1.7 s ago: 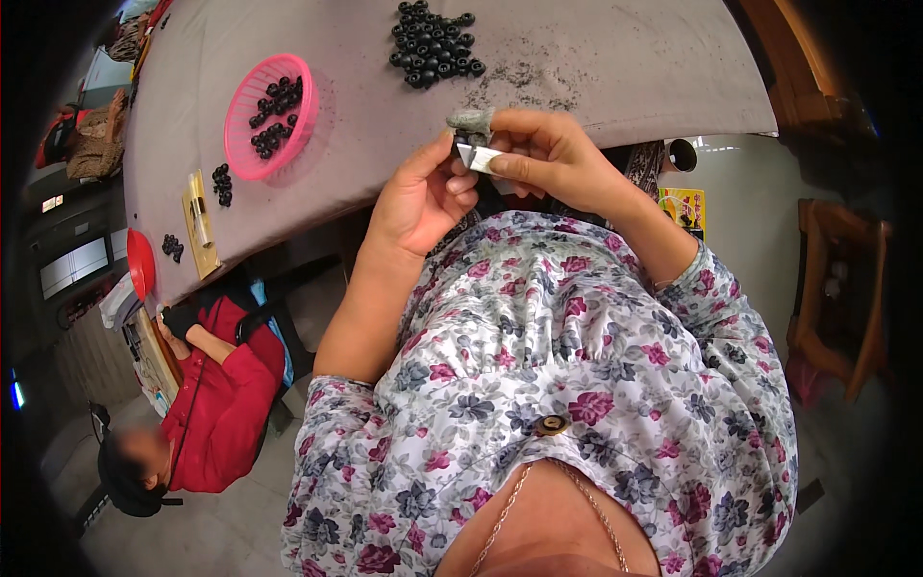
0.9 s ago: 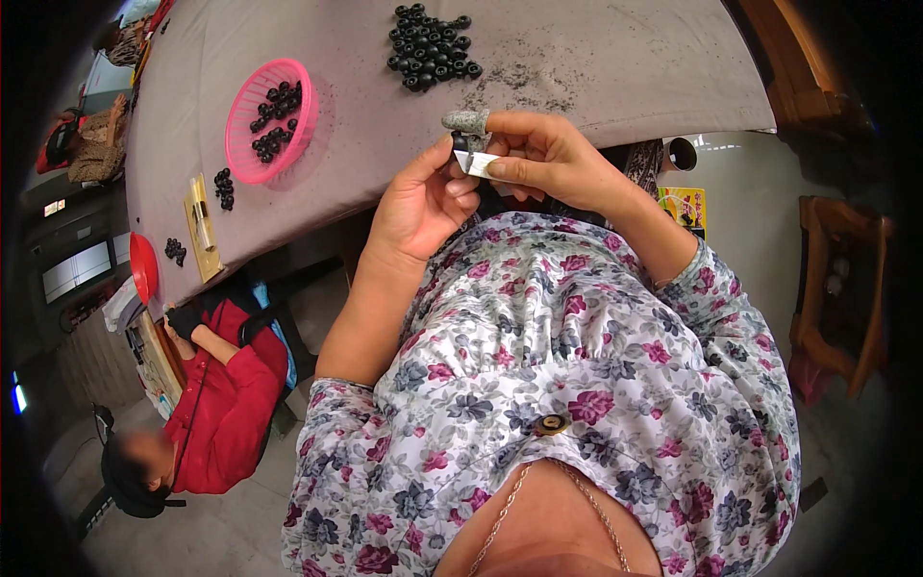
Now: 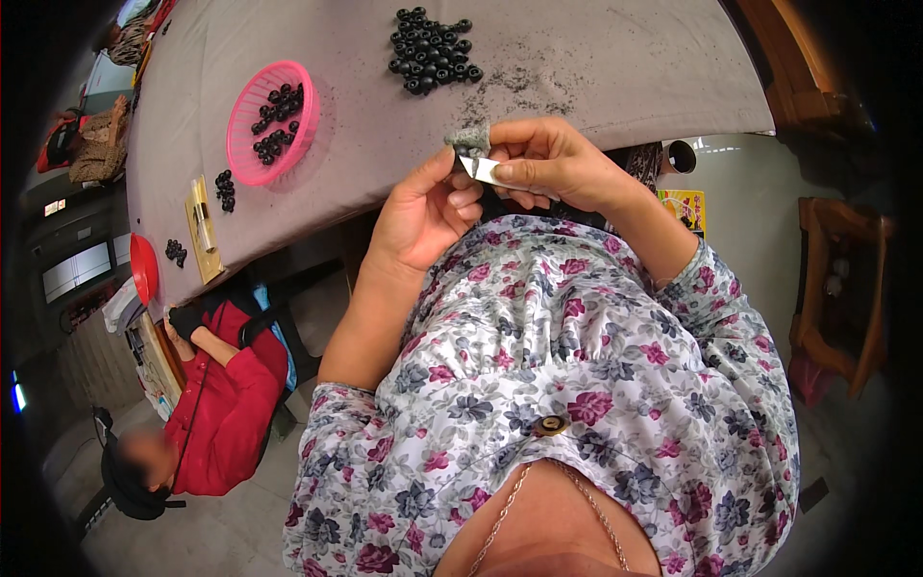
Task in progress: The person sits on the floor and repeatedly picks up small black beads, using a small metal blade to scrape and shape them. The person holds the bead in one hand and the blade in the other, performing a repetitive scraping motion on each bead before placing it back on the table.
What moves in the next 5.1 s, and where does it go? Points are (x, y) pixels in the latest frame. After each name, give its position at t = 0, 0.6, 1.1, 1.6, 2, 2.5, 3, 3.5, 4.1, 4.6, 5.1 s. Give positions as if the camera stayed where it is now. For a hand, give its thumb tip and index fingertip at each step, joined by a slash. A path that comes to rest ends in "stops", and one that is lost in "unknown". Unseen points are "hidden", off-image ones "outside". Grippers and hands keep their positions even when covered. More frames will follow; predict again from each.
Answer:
small black bead: (461, 151) (458, 158) (458, 164) (436, 155) hidden hidden hidden hidden hidden hidden hidden
small black bead: hidden hidden hidden hidden hidden hidden (393, 102) (455, 145) (457, 150) (457, 157) (396, 142)
left hand: (441, 149)/(457, 157) (439, 156)/(456, 163) (439, 159)/(455, 166) (414, 148)/(425, 153) (293, 95)/(283, 106) (400, 66)/(385, 69) (398, 109)/(391, 113) (434, 143)/(444, 152) (436, 149)/(449, 161) (438, 152)/(451, 161) (376, 139)/(386, 147)
right hand: (497, 171)/(476, 160) (491, 173)/(479, 175) (490, 171)/(477, 173) (495, 154)/(493, 167) (495, 151)/(491, 163) (493, 159)/(493, 175) (492, 163)/(475, 158) (489, 171)/(470, 134) (493, 170)/(476, 157) (493, 164)/(480, 169) (493, 154)/(485, 164)

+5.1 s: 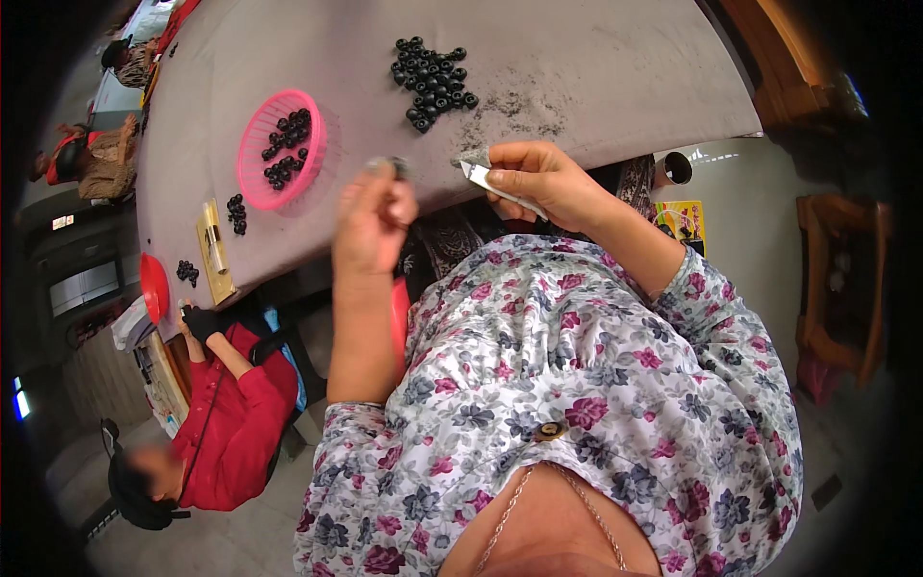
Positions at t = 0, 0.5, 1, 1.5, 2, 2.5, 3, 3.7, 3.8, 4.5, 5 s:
small black bead: hidden hidden (407, 119) (405, 116) (457, 162) (457, 172) (454, 181) (455, 180) (457, 179) (455, 176) hidden
left hand: (379, 166)/(389, 173) (381, 120)/(373, 112) (408, 126)/(389, 123) (406, 123)/(388, 119) (443, 161)/(457, 165) (436, 169)/(465, 173) (437, 177)/(457, 188) (441, 173)/(461, 181) (441, 172)/(461, 180) (441, 170)/(463, 177) (313, 151)/(315, 157)
right hand: (489, 177)/(483, 186) (489, 177)/(490, 191) (490, 177)/(491, 194) (490, 177)/(491, 194) (488, 189)/(463, 157) (489, 189)/(467, 176) (486, 196)/(469, 196) (488, 181)/(475, 188) (489, 183)/(475, 186) (489, 189)/(471, 183) (491, 183)/(490, 194)

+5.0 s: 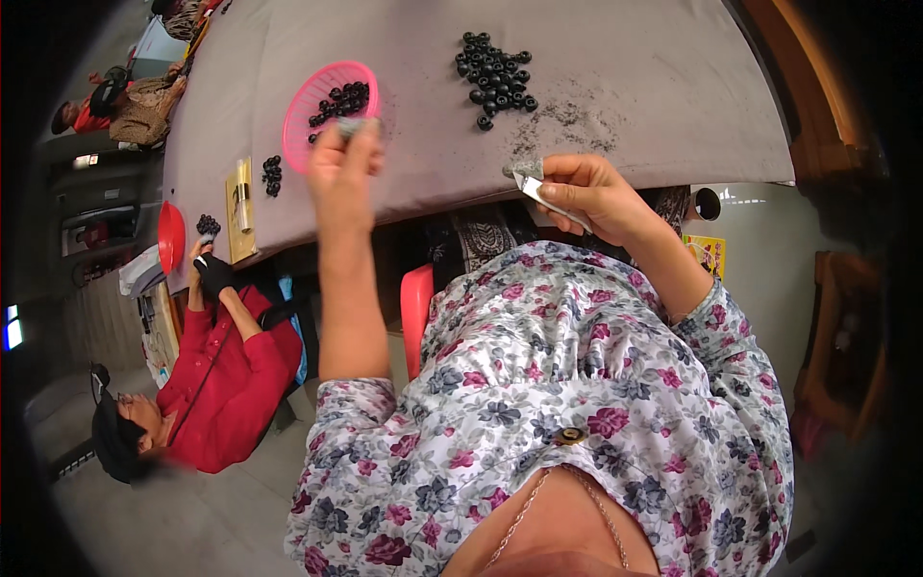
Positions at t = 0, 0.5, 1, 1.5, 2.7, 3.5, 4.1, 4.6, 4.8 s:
small black bead: (485, 123) (485, 123) (480, 118) (499, 157) (506, 170) (503, 176) hidden hidden hidden
left hand: (369, 124)/(370, 130) (479, 120)/(460, 118) (486, 127)/(463, 120) (481, 146)/(488, 161) (485, 161)/(503, 176) (485, 165)/(504, 177) (336, 115)/(332, 116) (471, 102)/(459, 91) (476, 108)/(460, 97)
right hand: (541, 187)/(538, 198) (541, 186)/(540, 198) (541, 184)/(537, 197) (540, 189)/(523, 150) (540, 194)/(519, 182) (537, 183)/(519, 186) (543, 178)/(533, 186) stops

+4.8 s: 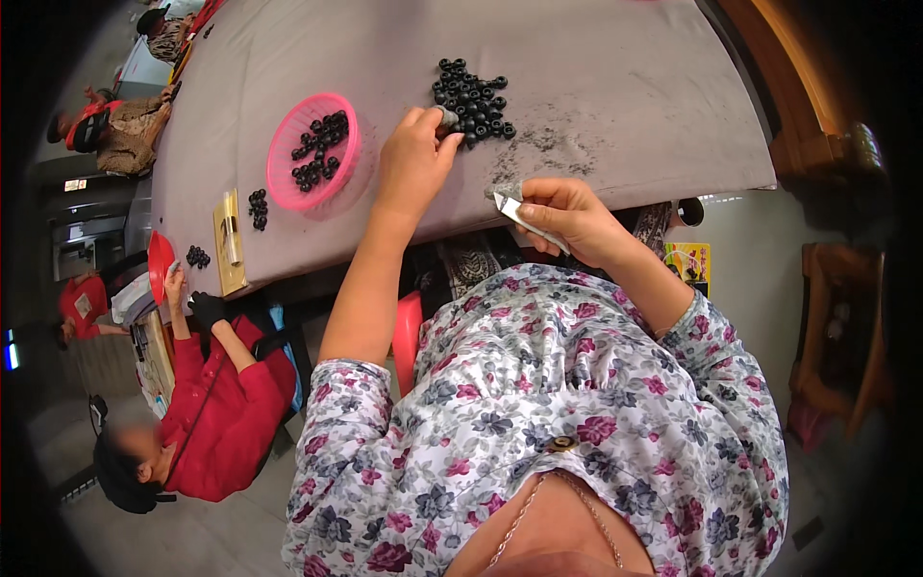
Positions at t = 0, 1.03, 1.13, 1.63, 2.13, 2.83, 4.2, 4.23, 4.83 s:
small metal blade: (521, 215) (523, 209) (522, 209) (509, 208) (488, 198) (497, 197) stops
small black bead: hidden (446, 134) (443, 131) (455, 150) (467, 179) stops
left hand: (458, 135)/(442, 125) (454, 134)/(441, 136) (452, 134)/(441, 134) (450, 152)/(450, 148) (450, 174)/(469, 177) (453, 174)/(481, 180) (452, 165)/(481, 172) (452, 165)/(481, 173) (453, 173)/(477, 181)
right hand: (521, 208)/(518, 218) (524, 207)/(525, 222) (526, 204)/(525, 220) (519, 210)/(502, 183) (494, 203)/(471, 171) (509, 200)/(485, 173) (505, 198)/(481, 171) (505, 198)/(481, 171) (508, 196)/(487, 183)

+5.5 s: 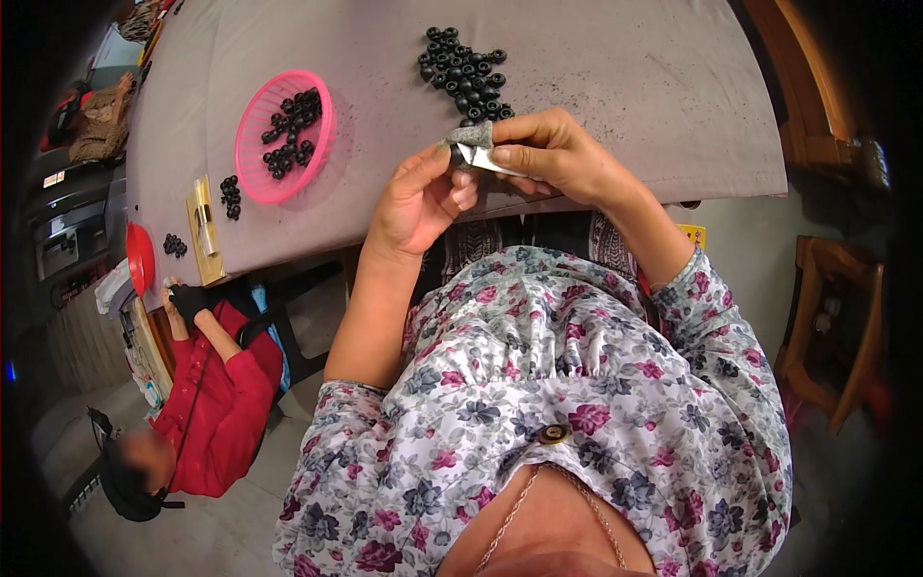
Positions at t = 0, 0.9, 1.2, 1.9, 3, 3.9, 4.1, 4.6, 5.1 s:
small metal blade: (487, 159) (523, 123) (518, 127) (504, 137) (484, 170) (490, 158) (499, 154) (516, 138) (519, 136)
small black bead: hidden hidden (478, 118) (447, 134) (459, 150) (461, 150) (464, 148) (446, 142) hidden
left hand: (437, 150)/(460, 156) (463, 130)/(440, 127) (476, 139)/(446, 130) (455, 140)/(445, 137) (438, 150)/(459, 152) (442, 151)/(466, 146) (446, 146)/(471, 141) (429, 142)/(438, 144) (404, 102)/(397, 104)
right hand: (494, 155)/(483, 161) (524, 104)/(500, 103) (517, 106)/(497, 111) (503, 126)/(487, 129) (497, 169)/(472, 156) (497, 154)/(488, 163) (502, 149)/(484, 150) (512, 119)/(497, 126) (516, 119)/(496, 120)

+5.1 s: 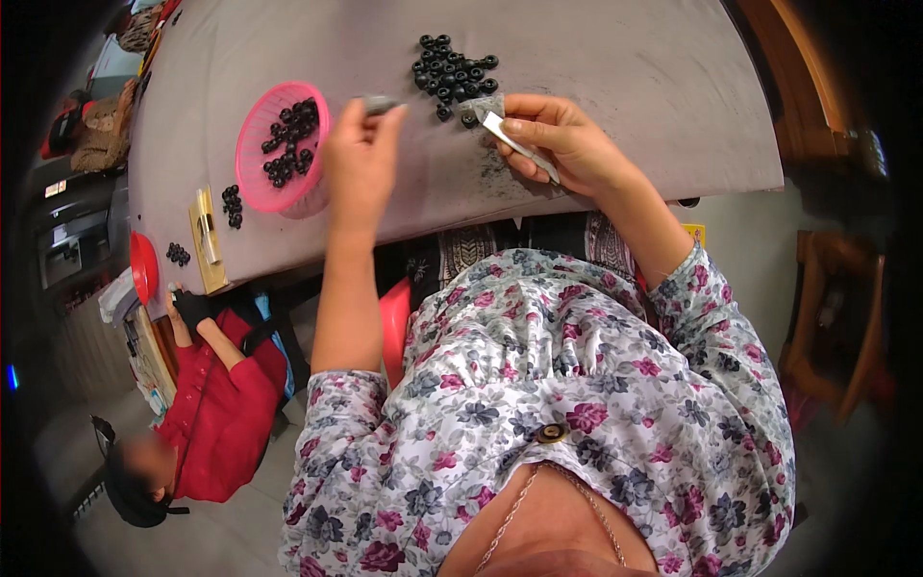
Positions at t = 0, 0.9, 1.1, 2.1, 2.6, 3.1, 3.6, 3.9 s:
small metal blade: (512, 140) (480, 157) (479, 157) (482, 156) (503, 143) (514, 131) stops
small black bead: (469, 118) (460, 132) (458, 135) (458, 139) (453, 142) (378, 127) hidden hidden
left hand: (399, 109)/(392, 112) (436, 126)/(452, 140) (435, 129)/(452, 142) (439, 136)/(458, 144) (436, 134)/(452, 144) (362, 126)/(367, 124) (434, 113)/(423, 109) (485, 130)/(456, 125)
right hand: (508, 123)/(489, 124) (490, 156)/(466, 124) (490, 156)/(466, 130) (492, 154)/(472, 148) (498, 129)/(480, 134) (509, 113)/(489, 113) stops

